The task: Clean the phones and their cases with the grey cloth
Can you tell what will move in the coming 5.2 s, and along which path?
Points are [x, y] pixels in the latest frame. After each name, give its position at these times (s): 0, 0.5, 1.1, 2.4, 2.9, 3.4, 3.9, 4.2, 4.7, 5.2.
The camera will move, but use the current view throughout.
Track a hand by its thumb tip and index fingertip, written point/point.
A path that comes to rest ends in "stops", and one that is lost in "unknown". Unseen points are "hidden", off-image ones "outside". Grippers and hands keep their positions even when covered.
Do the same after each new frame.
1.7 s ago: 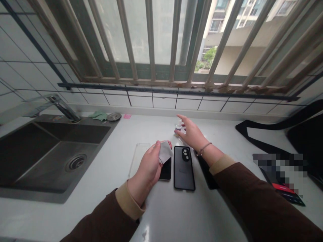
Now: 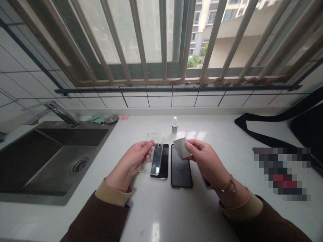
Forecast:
grey cloth: [182, 148] [183, 141] [173, 145] [163, 178] [166, 151] [159, 181] [167, 148] [160, 161] [159, 177] [170, 149]
clear phone case: [152, 154] [171, 170] [172, 182] [159, 162] [165, 175] [156, 160] [163, 172] [160, 164] [152, 159] [162, 172]
left hand: [154, 142]/[154, 149] [171, 152]/[178, 154] [166, 148]/[184, 158] [154, 140]/[168, 144] [161, 143]/[177, 151] [149, 137]/[160, 138] [160, 142]/[172, 147] [151, 140]/[161, 141] [143, 137]/[153, 137] [159, 141]/[168, 146]
right hand: [184, 143]/[180, 145] [187, 146]/[183, 144] [171, 158]/[166, 157] [168, 167]/[170, 173] [174, 160]/[164, 153] [164, 179]/[162, 180] [177, 156]/[169, 153] [167, 169]/[159, 169] [164, 172]/[163, 176] [177, 157]/[168, 150]

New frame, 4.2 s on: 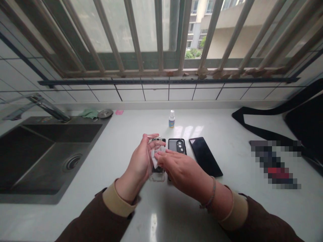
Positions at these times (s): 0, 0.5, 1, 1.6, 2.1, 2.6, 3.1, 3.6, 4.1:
grey cloth: [157, 156] [156, 172] [167, 143] [157, 172] [159, 172] [170, 145] [174, 142] [169, 141] [161, 157]
clear phone case: [156, 159] [148, 154] [159, 167] [152, 154] [155, 154] [157, 179] [154, 162] [161, 169] [146, 149]
left hand: [147, 134]/[158, 136] [138, 131]/[150, 132] [155, 135]/[165, 140] [141, 131]/[150, 131] [147, 131]/[156, 135] [166, 143]/[182, 156] [155, 135]/[172, 143] [161, 142]/[167, 141] [137, 133]/[146, 130]
right hand: [164, 164]/[155, 164] [161, 167]/[159, 171] [174, 151]/[165, 145] [163, 170]/[158, 176] [161, 162]/[161, 166] [178, 142]/[176, 145] [180, 139]/[179, 142] [175, 146]/[172, 146] [169, 154]/[167, 156]

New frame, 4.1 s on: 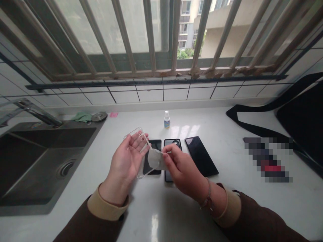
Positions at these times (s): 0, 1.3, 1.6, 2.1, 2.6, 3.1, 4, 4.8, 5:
grey cloth: [156, 159] [156, 160] [154, 162] [157, 168] [162, 152] [160, 152] [157, 150] [149, 169] [151, 161]
clear phone case: [141, 152] [135, 153] [134, 158] [130, 148] [154, 188] [149, 184] [156, 180] [154, 156] [153, 154]
left hand: [132, 136]/[140, 132] [124, 137]/[131, 129] [135, 156]/[125, 136] [117, 141]/[119, 128] [157, 143]/[175, 162] [155, 142]/[173, 161] [164, 150]/[176, 175] [153, 139]/[159, 133] [150, 138]/[157, 136]
right hand: [164, 156]/[162, 158] [159, 154]/[155, 162] [157, 154]/[152, 161] [160, 154]/[156, 162] [166, 153]/[159, 151] [164, 152]/[156, 151] [165, 156]/[157, 155] [156, 185]/[150, 188] [153, 188]/[149, 190]

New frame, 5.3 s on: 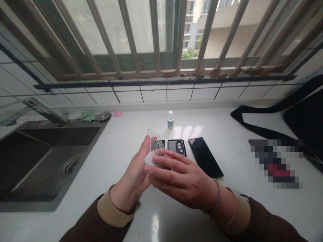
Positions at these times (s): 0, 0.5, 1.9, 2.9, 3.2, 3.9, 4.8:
grey cloth: [152, 159] [150, 161] [176, 140] [159, 162] [166, 145] [161, 158] [157, 159]
clear phone case: [154, 151] [148, 149] [167, 168] [161, 159] [164, 170] [162, 162] [159, 158]
left hand: [149, 138]/[159, 139] [144, 138]/[153, 134] [165, 145]/[181, 144] [154, 143]/[167, 140] [163, 145]/[184, 158] [156, 141]/[165, 136] [153, 140]/[160, 137]
right hand: [159, 184]/[150, 181] [164, 177]/[152, 174] [183, 141]/[177, 134] [164, 171]/[152, 164] [175, 155]/[164, 144] [165, 169]/[154, 166] [164, 172]/[155, 170]

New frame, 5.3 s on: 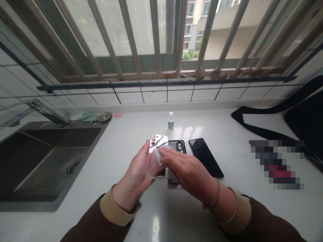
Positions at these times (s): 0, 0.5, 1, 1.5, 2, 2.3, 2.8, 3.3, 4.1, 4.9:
grey cloth: [160, 154] [164, 148] [172, 142] [170, 144] [160, 152] [158, 155] [158, 167] [158, 183] [155, 205] [153, 194]
clear phone case: [157, 157] [161, 160] [162, 170] [156, 175] [150, 156] [143, 157] [130, 156] [134, 151] [136, 148] [130, 153]
left hand: [153, 142]/[163, 140] [163, 145]/[167, 138] [161, 143]/[180, 156] [159, 146]/[169, 146] [143, 138]/[145, 137] [137, 134]/[142, 137] [141, 146]/[127, 131] unknown
right hand: [168, 164]/[160, 163] [171, 158]/[164, 156] [176, 153]/[167, 151] [179, 146]/[173, 142] [170, 159]/[164, 157] [165, 158]/[161, 159] [160, 160]/[162, 165] [159, 173]/[159, 177] [157, 203]/[154, 204] [157, 195]/[159, 196]

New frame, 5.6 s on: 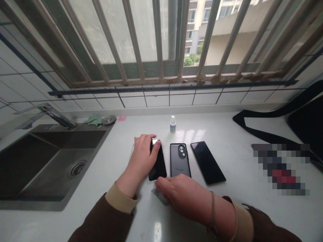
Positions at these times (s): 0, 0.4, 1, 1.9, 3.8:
grey cloth: [159, 195] [160, 196] [159, 195] [167, 153] [157, 170]
black phone with light edges: [157, 161] [162, 165] [164, 167] [166, 185] [158, 165]
dark phone case: [180, 161] [181, 161] [182, 161] [180, 152] [180, 152]
left hand: [159, 141]/[157, 138] [160, 155]/[173, 151] [169, 160]/[179, 166] [162, 149]/[182, 180] [157, 146]/[166, 150]
right hand: [166, 191]/[164, 193] [166, 192]/[163, 194] [167, 191]/[163, 193] [174, 158]/[167, 154] [166, 179]/[156, 176]

